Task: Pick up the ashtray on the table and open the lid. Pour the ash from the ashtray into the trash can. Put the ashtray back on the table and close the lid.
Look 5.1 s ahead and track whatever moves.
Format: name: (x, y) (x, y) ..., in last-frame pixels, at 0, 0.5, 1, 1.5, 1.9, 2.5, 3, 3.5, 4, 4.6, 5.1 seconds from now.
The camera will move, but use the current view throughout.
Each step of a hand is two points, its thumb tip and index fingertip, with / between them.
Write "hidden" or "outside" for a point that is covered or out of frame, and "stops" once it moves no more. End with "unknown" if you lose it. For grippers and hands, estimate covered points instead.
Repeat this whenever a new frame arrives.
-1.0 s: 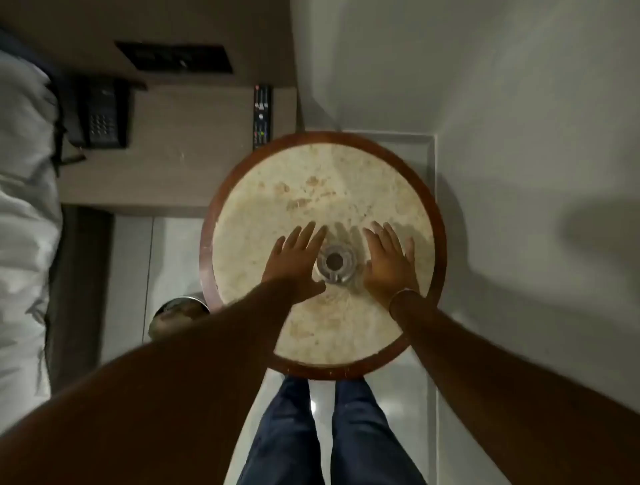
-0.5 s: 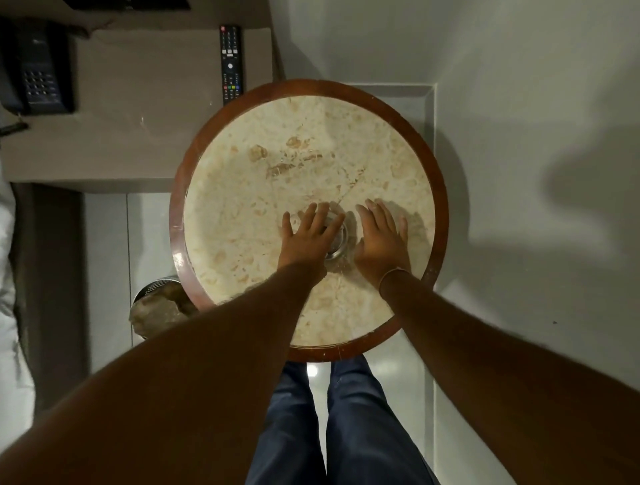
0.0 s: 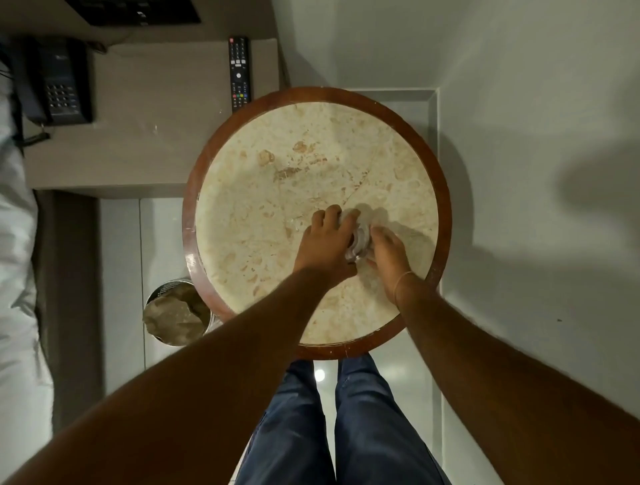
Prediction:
steel ashtray lid with center hole: (351, 238) (355, 249) (199, 301) (122, 394) (151, 424) (154, 417) (168, 412) (168, 402) (170, 399) (128, 363) (250, 290)
round steel ashtray bowl: (355, 242) (365, 251) (307, 240) (179, 306) (91, 347) (131, 344) (132, 349) (111, 356) (101, 350) (170, 310) (260, 287)
left hand: (356, 268)/(352, 211) (368, 280)/(352, 212) (239, 310)/(186, 272) (161, 380)/(100, 380) (176, 405)/(127, 421) (172, 398)/(133, 416) (188, 396)/(146, 410) (187, 387)/(146, 399) (192, 386)/(150, 396) (158, 354)/(110, 347) (280, 306)/(240, 255)
right hand: (370, 228)/(357, 230) (364, 218)/(339, 232) (304, 208)/(281, 227) (154, 284)/(161, 298) (69, 368)/(79, 338) (124, 361)/(114, 331) (125, 368)/(116, 338) (108, 376)/(94, 346) (99, 373)/(92, 345) (150, 293)/(161, 304) (244, 256)/(242, 273)

